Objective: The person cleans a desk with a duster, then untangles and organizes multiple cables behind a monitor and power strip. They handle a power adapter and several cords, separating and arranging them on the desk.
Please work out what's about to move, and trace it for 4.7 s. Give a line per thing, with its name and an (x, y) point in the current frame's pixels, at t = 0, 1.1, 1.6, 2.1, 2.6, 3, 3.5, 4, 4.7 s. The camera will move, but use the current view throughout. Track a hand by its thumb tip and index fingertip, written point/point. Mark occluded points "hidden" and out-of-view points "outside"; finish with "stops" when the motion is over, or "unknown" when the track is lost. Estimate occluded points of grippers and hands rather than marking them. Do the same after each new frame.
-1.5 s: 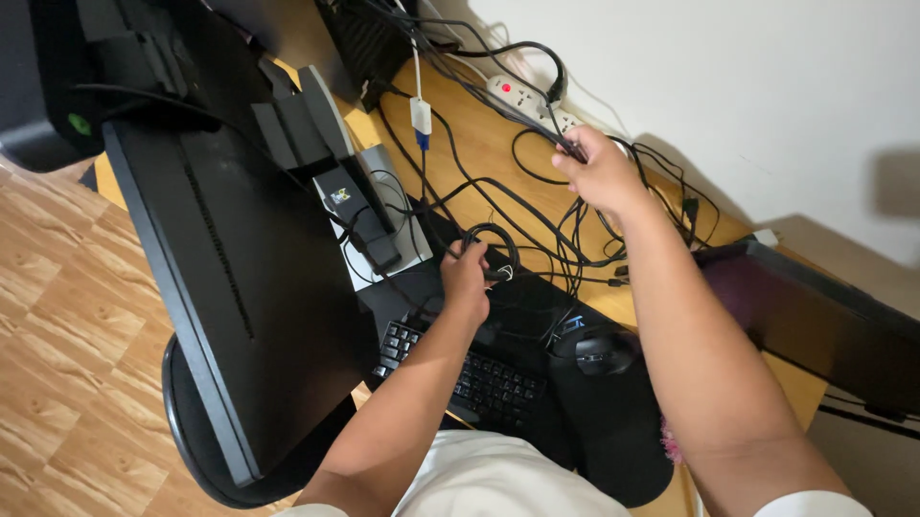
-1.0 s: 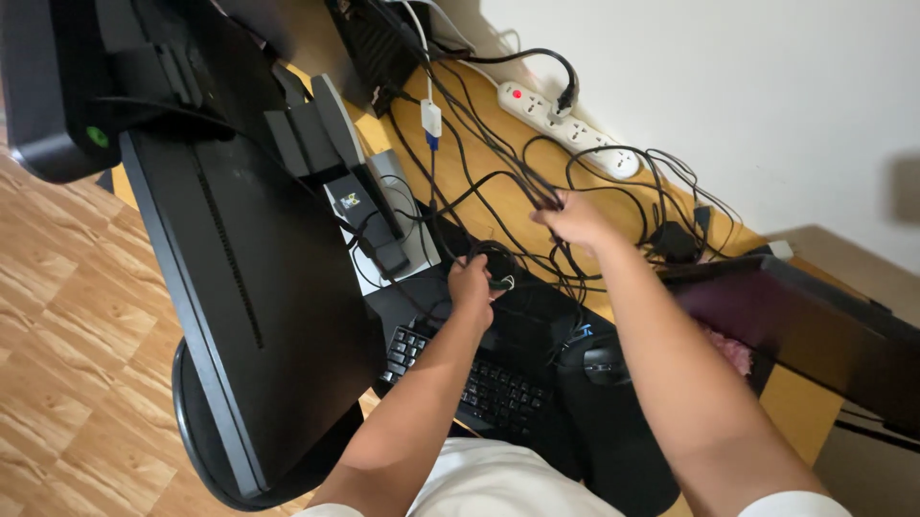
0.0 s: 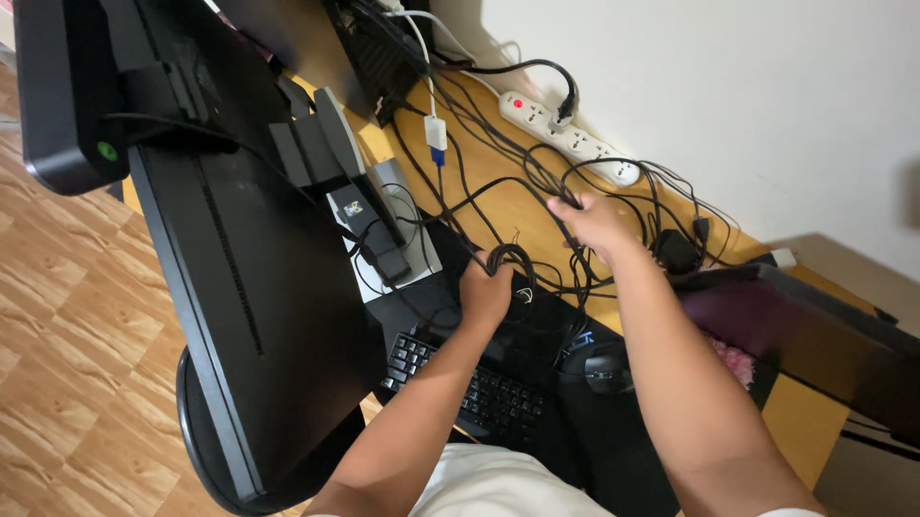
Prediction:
thick black power cord with white plug: (558, 191) (571, 184) (583, 186) (554, 151) (575, 54) (530, 69) (832, 216) (851, 173) (724, 210)
left hand: (507, 264)/(502, 261) (545, 282)/(570, 256) (553, 268)/(541, 259) (500, 144)/(497, 152) (656, 306)/(635, 228) outside (331, 40)/(476, 166) (429, 328)/(384, 267) (547, 305)/(534, 305)
right hand: (551, 204)/(555, 212) (566, 196)/(571, 200) (576, 191)/(584, 190) (594, 223)/(583, 218) (581, 91)/(602, 12) (544, 263)/(540, 200) outside outside/(891, 227) outside/(892, 212)

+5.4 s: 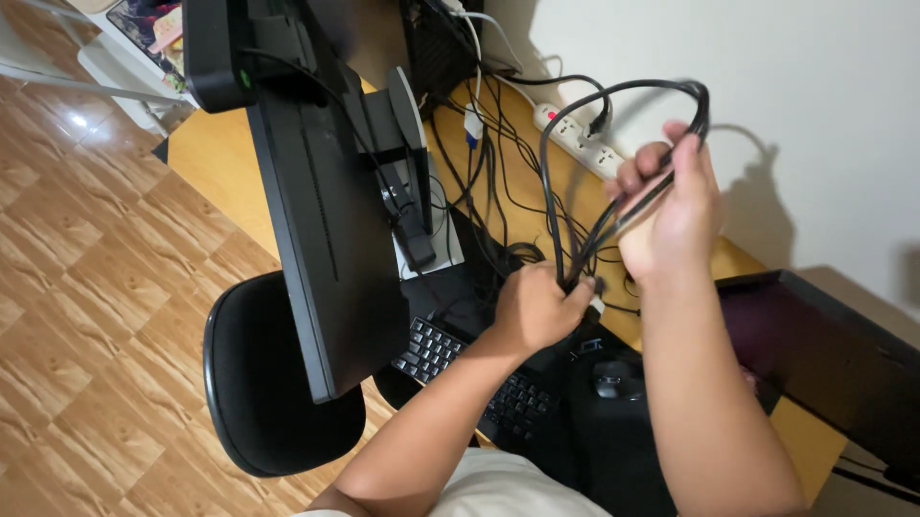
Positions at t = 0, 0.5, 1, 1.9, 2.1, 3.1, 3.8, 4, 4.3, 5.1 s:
thick black power cord with white plug: (618, 208) (556, 245) (515, 209) (529, 216) (544, 224) (530, 209) (489, 219) (492, 225) (489, 216) (492, 185)
blue VGA cable with white adapter: (473, 129) (473, 129) (473, 129) (473, 129) (473, 129) (473, 129) (482, 137) (473, 138) (480, 142) (532, 138)
left hand: (594, 285)/(578, 291) (563, 308)/(557, 296) (534, 293)/(522, 286) (545, 299)/(527, 288) (530, 282)/(519, 272) (469, 202)/(461, 205) (500, 211)/(488, 221) (500, 199)/(498, 212) (496, 194)/(494, 200) (453, 117)/(452, 127)
right hand: (683, 148)/(661, 152) (546, 239)/(544, 238) (501, 205)/(510, 213) (521, 229)/(519, 220) (532, 223)/(530, 207) (528, 216)/(524, 190) (500, 237)/(487, 218) (493, 233)/(483, 214) (498, 236)/(495, 197) (565, 212)/(579, 194)

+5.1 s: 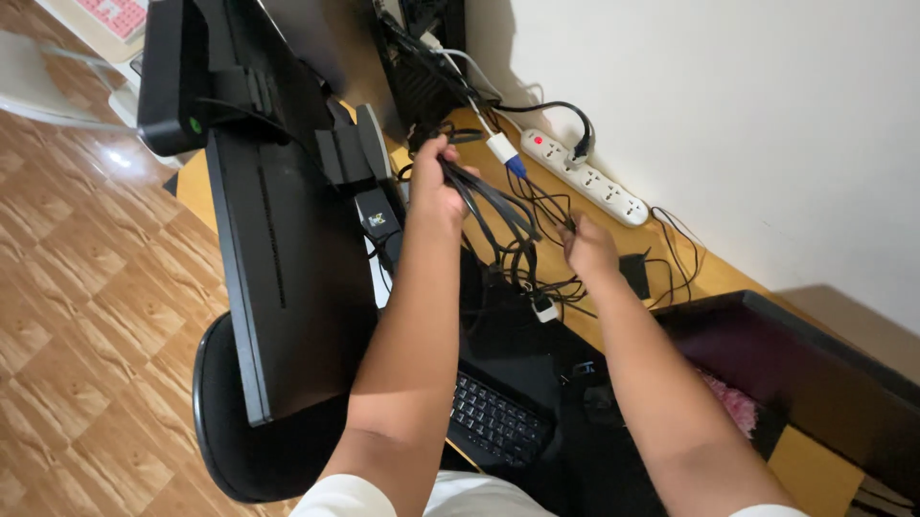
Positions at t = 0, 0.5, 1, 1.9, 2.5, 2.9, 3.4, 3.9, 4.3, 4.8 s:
thick black power cord with white plug: (482, 201) (477, 177) (473, 171) (456, 233) (465, 249) (455, 269) (436, 253) (483, 237) (513, 237) (526, 261)
blue VGA cable with white adapter: (507, 155) (468, 173) (468, 173) (468, 173) (468, 173) (468, 173) (477, 142) (491, 129) stops
left hand: (440, 136)/(440, 145) (419, 126)/(418, 135) (419, 130)/(423, 139) (441, 186)/(453, 184) (448, 182)/(449, 189) (444, 230)/(452, 225) (430, 253)/(438, 241) (498, 238)/(492, 232) (510, 225)/(506, 230) (499, 307)/(492, 277)
right hand: (558, 226)/(572, 208) (541, 314)/(538, 277) (530, 284)/(545, 235) (475, 309)/(466, 296) (473, 340)/(470, 348) (498, 339)/(484, 328) (501, 269)/(502, 257) (507, 252)/(503, 237) (517, 279)/(513, 268) (525, 238)/(515, 257)

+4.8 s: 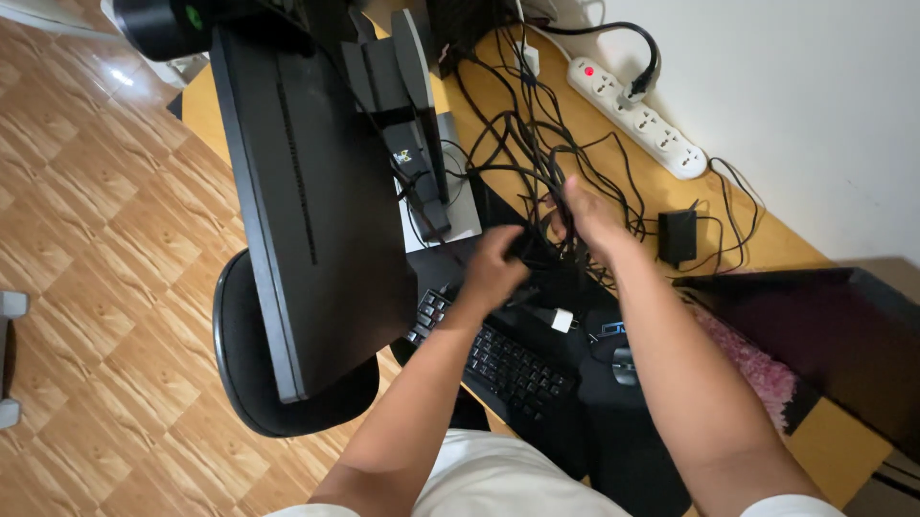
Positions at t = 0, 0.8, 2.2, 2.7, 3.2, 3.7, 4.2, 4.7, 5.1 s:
thick black power cord with white plug: (558, 213) (490, 213) (482, 224) (475, 208) (519, 191) (551, 178) (531, 180) (525, 183) (509, 177)
thin black cable: (615, 194) (615, 194) (612, 196) (604, 207) (618, 214) stops
left hand: (525, 260)/(519, 228) (508, 237)/(508, 228) (502, 245)/(497, 240) (502, 230)/(493, 211) (545, 212)/(537, 187) (571, 200)/(556, 179) (547, 204)/(537, 186) (537, 211)/(527, 199) (528, 200)/(519, 192)
right hand: (559, 186)/(546, 208) (507, 219)/(500, 209) (610, 222)/(609, 205) (538, 236)/(535, 224) (495, 169)/(504, 167) (514, 203)/(515, 199) (496, 214)/(496, 199) (450, 238)/(439, 214) (492, 224)/(487, 207)

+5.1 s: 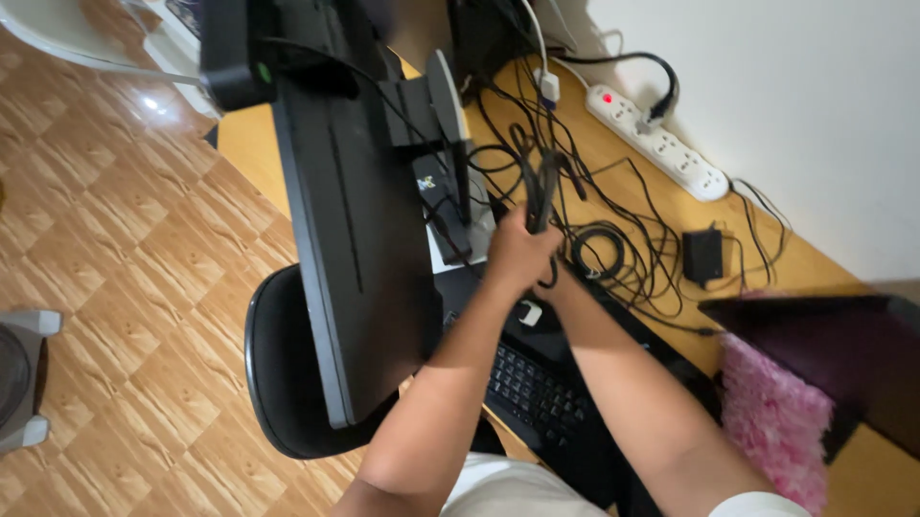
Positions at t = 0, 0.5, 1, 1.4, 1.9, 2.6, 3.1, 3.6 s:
thick black power cord with white plug: (539, 208) (523, 228) (531, 232) (534, 229) (547, 233) (541, 247) (527, 248) (536, 261)
thin black cable: (647, 251) (634, 214) (653, 250) (581, 179) (578, 287) (850, 112) (637, 207) (710, 274)
left hand: (558, 231)/(548, 222) (541, 230)/(538, 224) (548, 235)/(543, 229) (553, 232)/(546, 227) (558, 223)/(554, 219) (557, 257)/(550, 245) (544, 265)/(552, 251) (557, 282)/(552, 281)
right hand: (515, 250)/(510, 233) (644, 245)/(643, 206) (668, 268)/(663, 240) (573, 217)/(586, 186) (589, 294)/(587, 291) (881, 210)/(907, 158) (672, 222)/(679, 203) (731, 281)/(730, 270)

